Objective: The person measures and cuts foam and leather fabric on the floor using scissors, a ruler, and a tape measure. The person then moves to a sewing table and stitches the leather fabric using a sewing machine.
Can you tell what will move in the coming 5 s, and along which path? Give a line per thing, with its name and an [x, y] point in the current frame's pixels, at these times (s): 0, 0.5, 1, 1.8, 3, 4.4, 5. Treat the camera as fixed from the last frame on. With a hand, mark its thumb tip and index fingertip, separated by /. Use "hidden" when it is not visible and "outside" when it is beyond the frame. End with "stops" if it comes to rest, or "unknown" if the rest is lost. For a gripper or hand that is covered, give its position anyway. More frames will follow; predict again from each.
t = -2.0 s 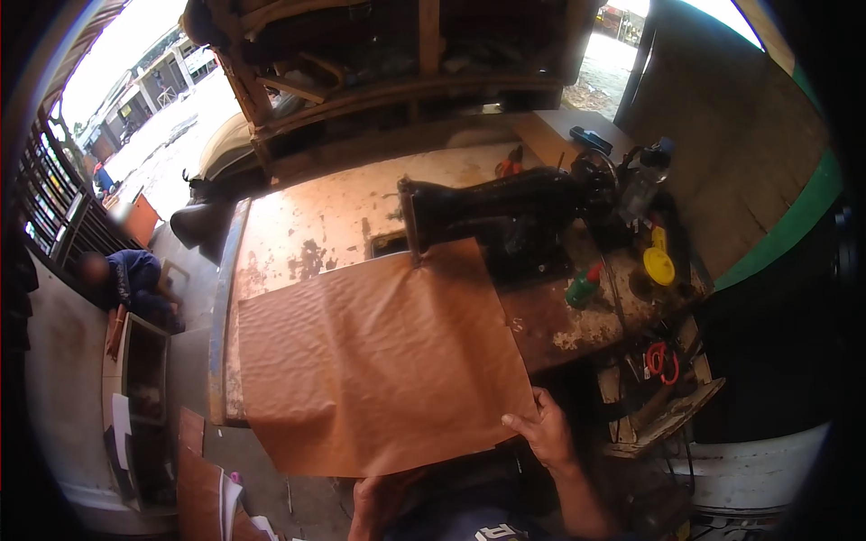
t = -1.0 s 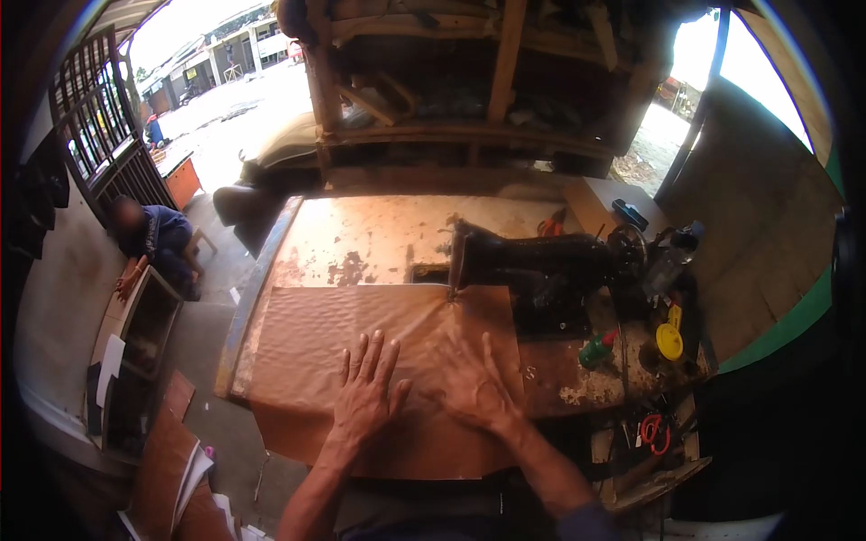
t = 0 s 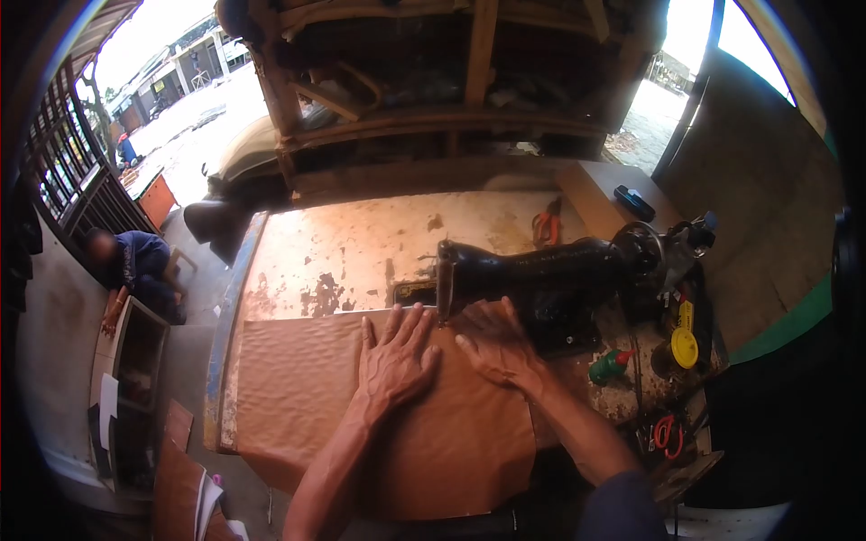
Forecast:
brown leather sheet: [386, 410] [387, 402] [386, 389] [385, 354] [380, 309] [377, 279] [376, 271]
right hand: [462, 340]/[456, 317] [466, 326]/[463, 318] [463, 315]/[467, 314] [471, 293]/[455, 257] [449, 240]/[442, 219] [440, 207]/[439, 191] [437, 197]/[437, 180]

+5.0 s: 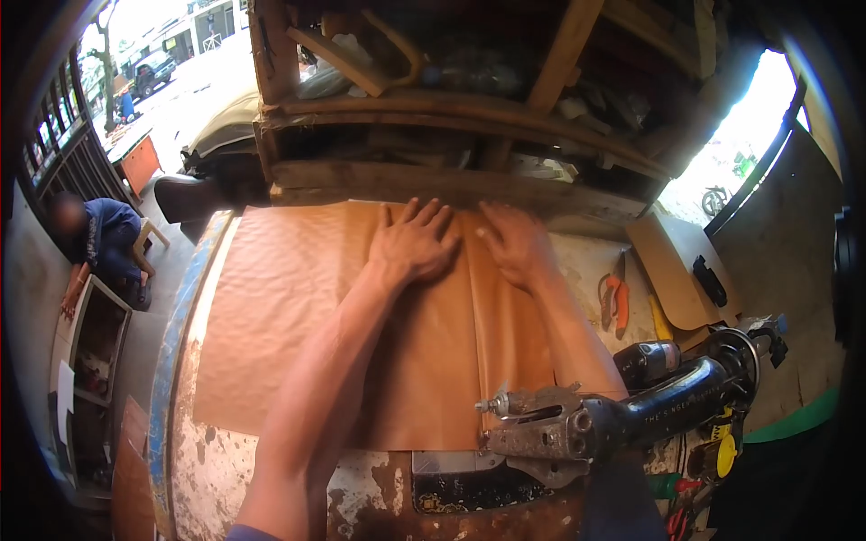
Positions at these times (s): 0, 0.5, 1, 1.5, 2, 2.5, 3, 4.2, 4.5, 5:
brown leather sheet: [379, 327] [343, 353] [295, 456] [296, 488] [295, 486] [249, 479] [256, 492] [244, 500] [243, 499] outside
large scissors with orange loop handles: [679, 522] [679, 522] [679, 522] [679, 522] [679, 522] [679, 522] [672, 518] outside outside outside
left hand: [456, 234]/[443, 205] [377, 243]/[360, 214] [254, 414]/[218, 375] [329, 466]/[305, 416] [318, 466]/[299, 420] [220, 482]/[199, 443] [221, 468]/[215, 451] [198, 487]/[179, 451] [200, 490]/[180, 452] outside
right hand: [483, 231]/[484, 204] [519, 291]/[510, 307] [542, 400]/[503, 368] [661, 532]/[664, 511] [738, 344]/[743, 342] [786, 397]/[781, 388] [675, 515]/[683, 509] outside outside outside/[691, 535]

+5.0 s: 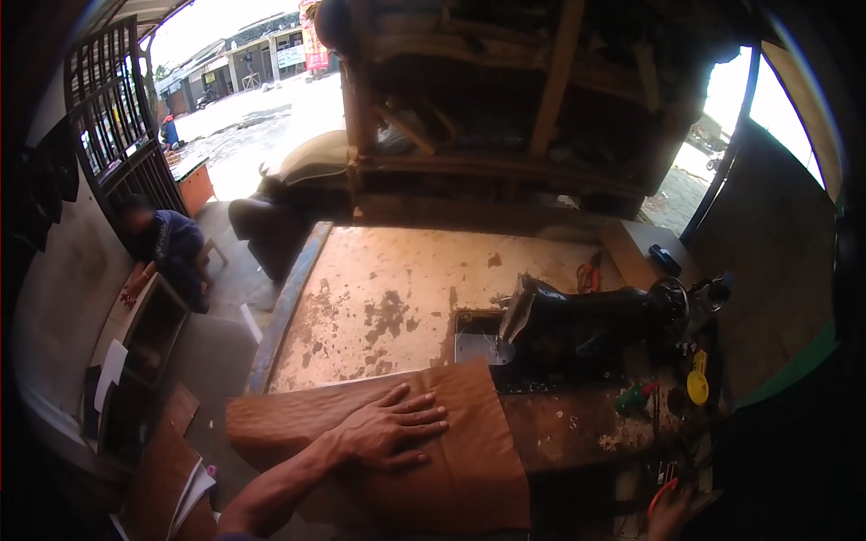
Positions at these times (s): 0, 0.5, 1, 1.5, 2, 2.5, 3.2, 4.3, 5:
brown leather sheet: [399, 446] [465, 438] [454, 445] [451, 439] [454, 428] [456, 428] [471, 419] [461, 424] [460, 425]
left hand: [425, 456]/[446, 422] [507, 426]/[512, 395] [486, 416]/[480, 378] [487, 412]/[484, 376] [500, 382]/[493, 347] unknown
right hand: [665, 484]/[688, 473] [577, 443]/[578, 426] [529, 415]/[517, 404] [511, 416]/[508, 396] [514, 375]/[515, 349] [535, 341]/[540, 336] [562, 328]/[557, 336] [689, 332]/[688, 329] [515, 377]/[516, 347]

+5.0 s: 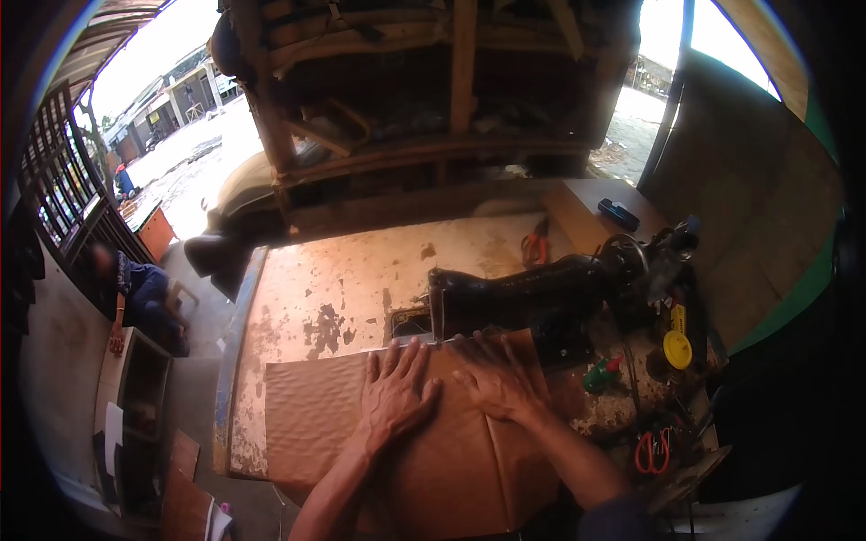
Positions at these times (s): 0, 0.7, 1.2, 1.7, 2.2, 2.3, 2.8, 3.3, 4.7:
brown leather sheet: [409, 433] [406, 418] [404, 406] [400, 386] [393, 367] [394, 365] [389, 349] [388, 332] [377, 305]
right hand: [458, 376]/[455, 342] [458, 350]/[454, 338] [452, 339]/[461, 336] [454, 322]/[453, 298] [442, 305]/[438, 270] [441, 302]/[438, 269] [437, 274]/[435, 253] [434, 259]/[432, 241] [422, 228]/[422, 213]

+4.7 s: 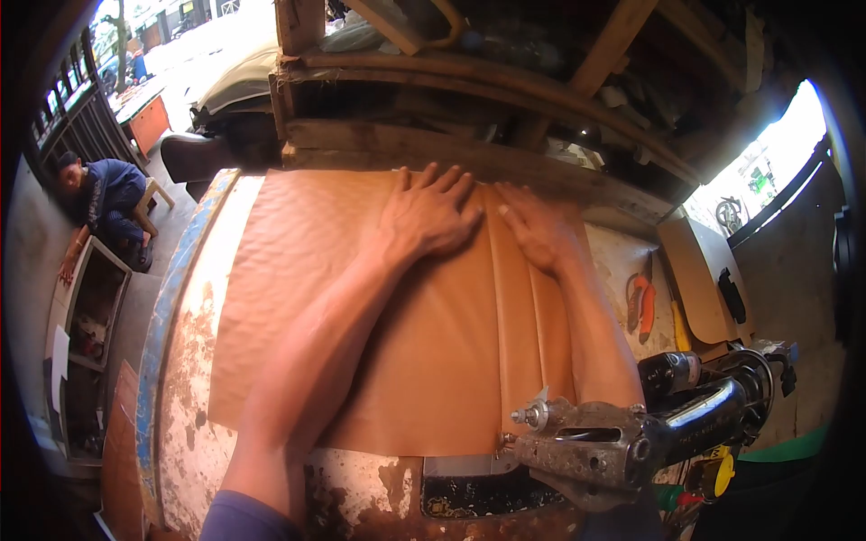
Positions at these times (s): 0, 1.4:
brown leather sheet: [395, 311] [319, 463]
right hand: [505, 211]/[505, 184] [622, 402]/[613, 342]

